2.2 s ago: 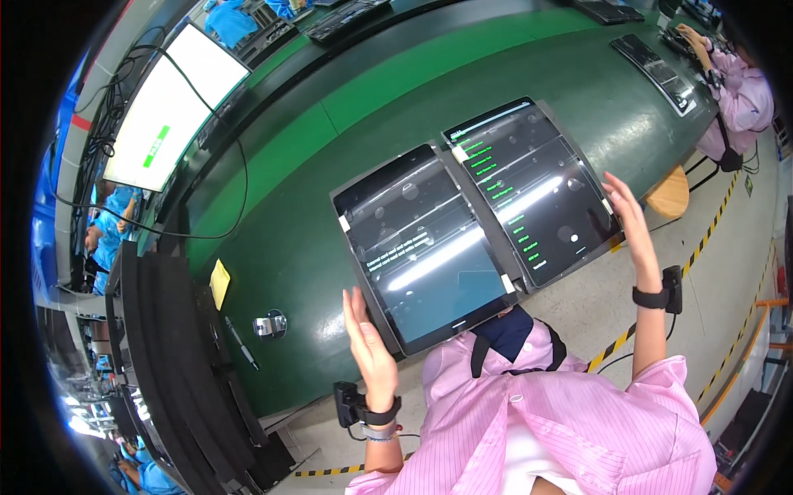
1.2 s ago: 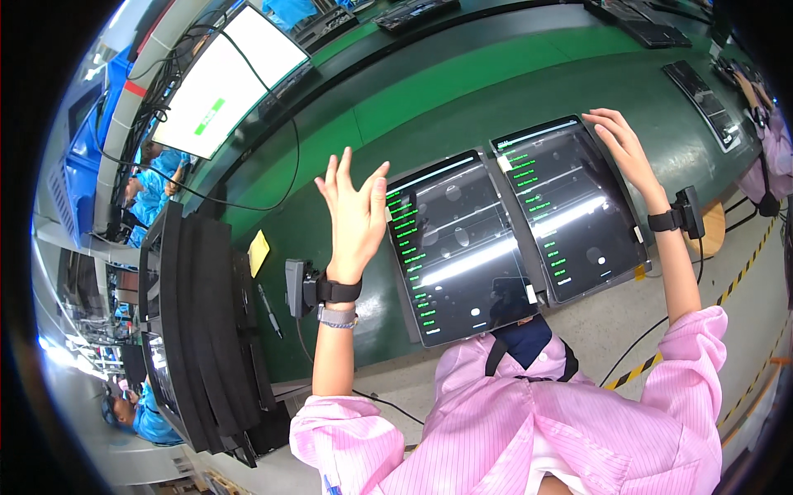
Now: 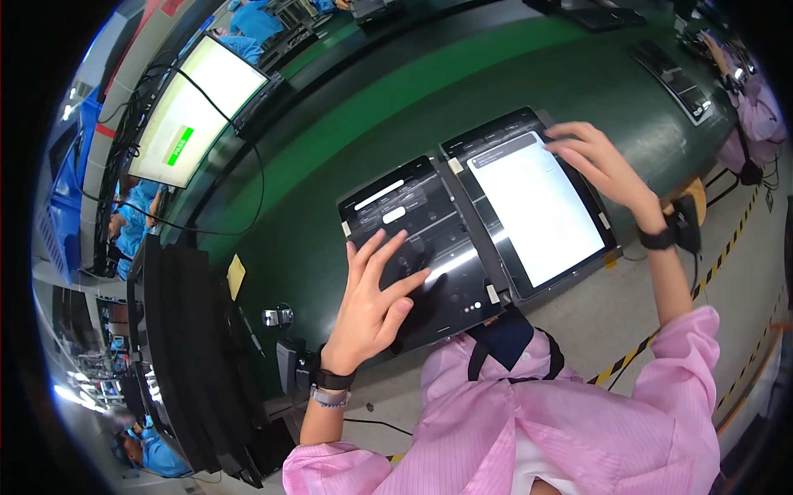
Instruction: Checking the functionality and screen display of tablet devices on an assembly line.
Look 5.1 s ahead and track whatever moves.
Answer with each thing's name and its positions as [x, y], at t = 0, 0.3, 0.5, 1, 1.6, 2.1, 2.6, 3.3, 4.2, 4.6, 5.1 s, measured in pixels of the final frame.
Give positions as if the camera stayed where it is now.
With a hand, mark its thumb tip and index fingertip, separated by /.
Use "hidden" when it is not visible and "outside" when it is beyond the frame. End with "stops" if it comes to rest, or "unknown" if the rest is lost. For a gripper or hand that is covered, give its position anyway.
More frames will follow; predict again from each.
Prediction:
small yellow test dongle: [611, 260] [611, 260] [611, 260] [611, 260] [611, 260] [611, 260] [611, 260] [611, 260] [614, 283] [581, 317] [542, 352]
small yellow test dongle: hidden hidden hidden hidden hidden hidden hidden [499, 321] [498, 329] [497, 332] [529, 367]
left hand: [413, 298]/[428, 276] [416, 304]/[432, 281] [414, 306]/[429, 284] [473, 336]/[481, 311] [403, 287]/[410, 262] [390, 272]/[403, 251] [438, 259]/[444, 242] [490, 287]/[496, 245] [559, 294]/[547, 241] [481, 285]/[487, 248] [517, 297]/[512, 250]
right hand: [567, 155]/[554, 149] [502, 157]/[496, 146] [580, 240]/[567, 238] [608, 243]/[600, 201] [616, 214]/[613, 186] [561, 209]/[551, 205] [595, 196]/[587, 192] [641, 226]/[637, 225] [612, 280]/[620, 263] [494, 321]/[483, 321] [537, 341]/[528, 354]

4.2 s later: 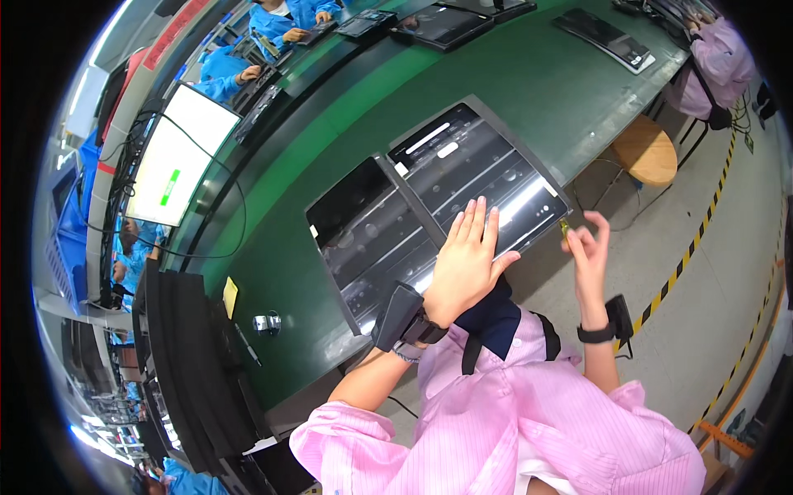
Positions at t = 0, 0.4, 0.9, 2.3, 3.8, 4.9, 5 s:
black tablet on foam tray: [444, 25] [444, 25] [444, 25] [444, 25] [373, 63] [397, 234] [397, 234]
black tablet on foam tray: [499, 7] [499, 7] [499, 7] [499, 7] [437, 37] [493, 172] [493, 172]
small yellow test dongle: [565, 229] [540, 269] [509, 313] [495, 177] [505, 20] [615, 201] [547, 265]
small yellow test dongle: [446, 287] [446, 291] [493, 324] [488, 183] hidden [606, 211] [532, 269]
left hand: [514, 253]/[490, 206] [434, 259]/[434, 224] [473, 265]/[458, 221] [224, 286]/[227, 264] [349, 105]/[350, 114] [332, 323]/[334, 303] [342, 325]/[345, 302]
right hand: [572, 233]/[578, 216] [459, 295]/[451, 299] [509, 310]/[504, 326] [511, 187]/[506, 195] [503, 24]/[504, 29] [612, 212]/[591, 210] [560, 272]/[538, 278]

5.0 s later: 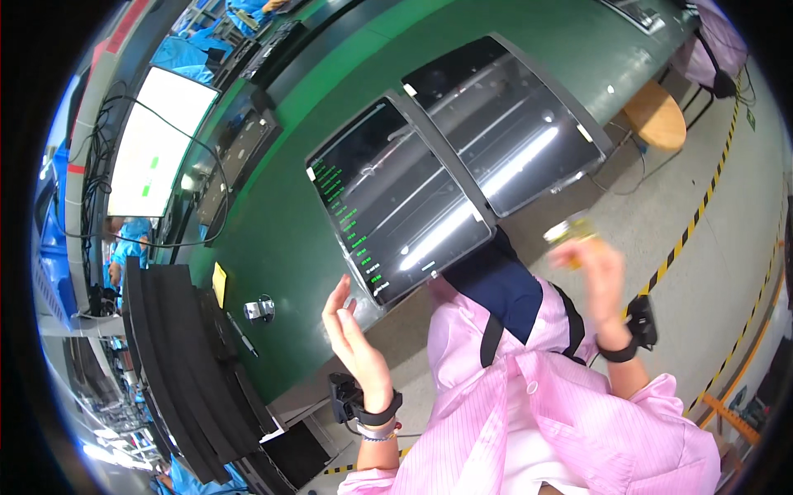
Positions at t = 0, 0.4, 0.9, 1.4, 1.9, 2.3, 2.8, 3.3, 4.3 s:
small yellow test dongle: [580, 230] [487, 265] [489, 256] [479, 251] [516, 244] [607, 192] [591, 172] [588, 169] hidden
small yellow test dongle: [560, 235] [471, 276] [481, 279] [492, 255] [493, 241] [481, 250] stops
left hand: [338, 311]/[339, 283] [404, 323]/[414, 294] [434, 315]/[437, 290] [475, 264]/[465, 228] [469, 246]/[471, 225] [488, 246]/[487, 223] [534, 243]/[541, 224] [551, 230]/[560, 211] [585, 180]/[578, 153]
right hand: [586, 238]/[560, 244] [485, 272]/[465, 284] [485, 261]/[463, 272] [491, 229]/[483, 235] [493, 232]/[488, 230] [605, 203]/[604, 186] [589, 176]/[595, 174] [585, 173]/[593, 174] [537, 75]/[543, 65]

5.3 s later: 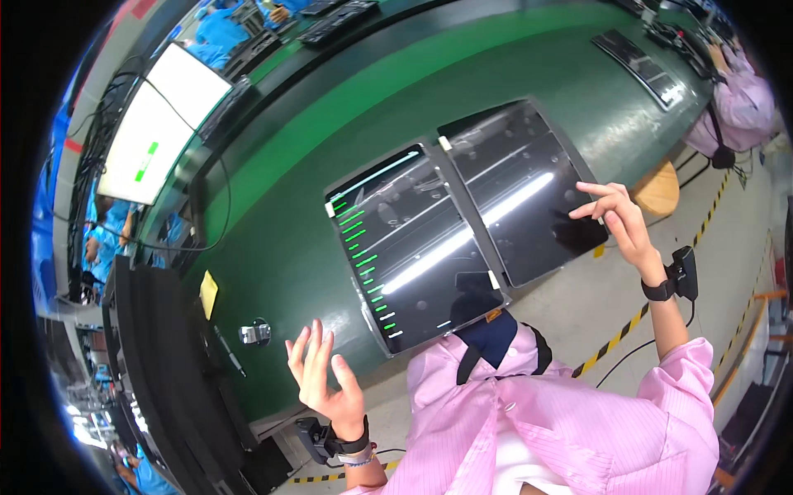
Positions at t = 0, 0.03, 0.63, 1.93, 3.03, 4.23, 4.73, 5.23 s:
left hand: [334, 357]/[330, 329] [335, 355]/[332, 328] [352, 355]/[351, 329] [351, 355]/[352, 332] [349, 365]/[350, 341] [339, 370]/[339, 345] unknown
right hand: [605, 209]/[599, 212] [607, 217]/[600, 220] [588, 182]/[575, 177] [556, 181]/[542, 174] [554, 183]/[543, 180] [575, 181]/[562, 167] [532, 206]/[518, 185] [501, 215]/[489, 197]

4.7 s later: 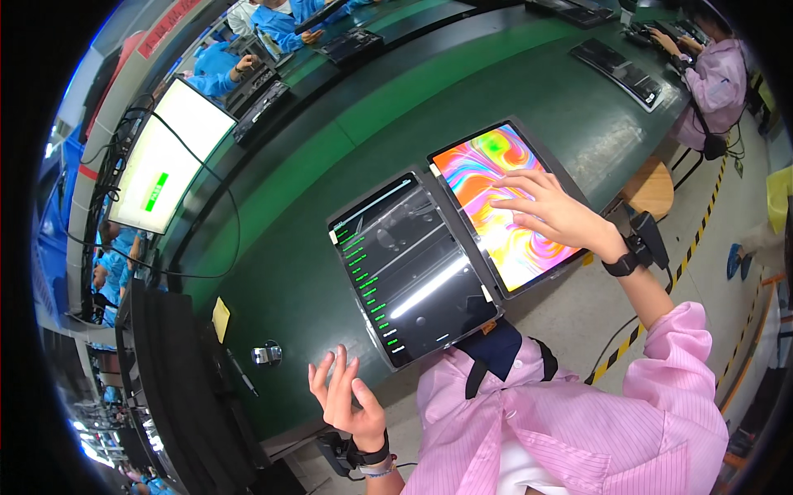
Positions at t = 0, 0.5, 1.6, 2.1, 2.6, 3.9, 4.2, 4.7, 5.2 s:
right hand: [516, 222]/[502, 204] [488, 234]/[476, 218] [509, 237]/[493, 228] [525, 200]/[517, 199] [503, 217]/[488, 209] [505, 155]/[492, 149] [507, 143]/[497, 137] [581, 193]/[581, 162] [554, 236]/[574, 167]

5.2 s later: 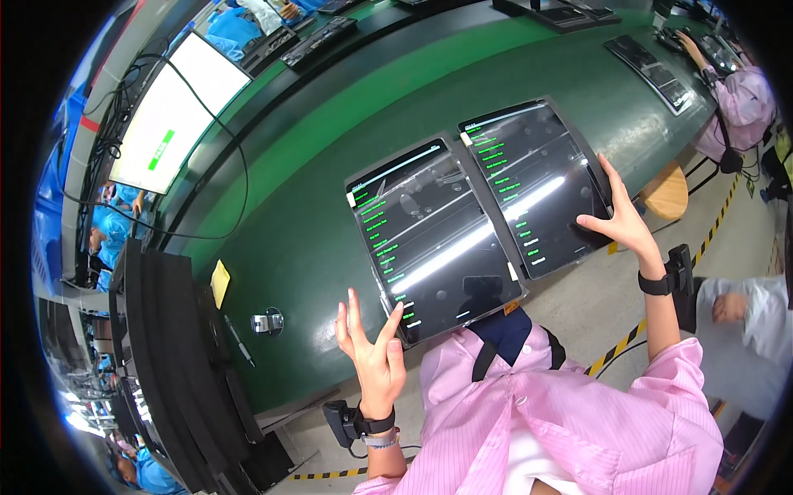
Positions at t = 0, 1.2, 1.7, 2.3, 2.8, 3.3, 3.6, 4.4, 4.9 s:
left hand: [394, 336]/[401, 309] [403, 327]/[412, 301] [366, 323]/[358, 288] [352, 334]/[336, 302] [290, 299]/[296, 269] [352, 224]/[353, 212] [341, 203]/[356, 190] [445, 338]/[456, 313] [406, 329]/[413, 294]
right hand: [580, 221]/[604, 155] [604, 201]/[615, 158] [622, 201]/[617, 175] [591, 208]/[590, 174] [576, 152]/[560, 141] [514, 149]/[509, 145] [520, 124]/[507, 115] [582, 230]/[569, 183] [568, 236]/[562, 187]

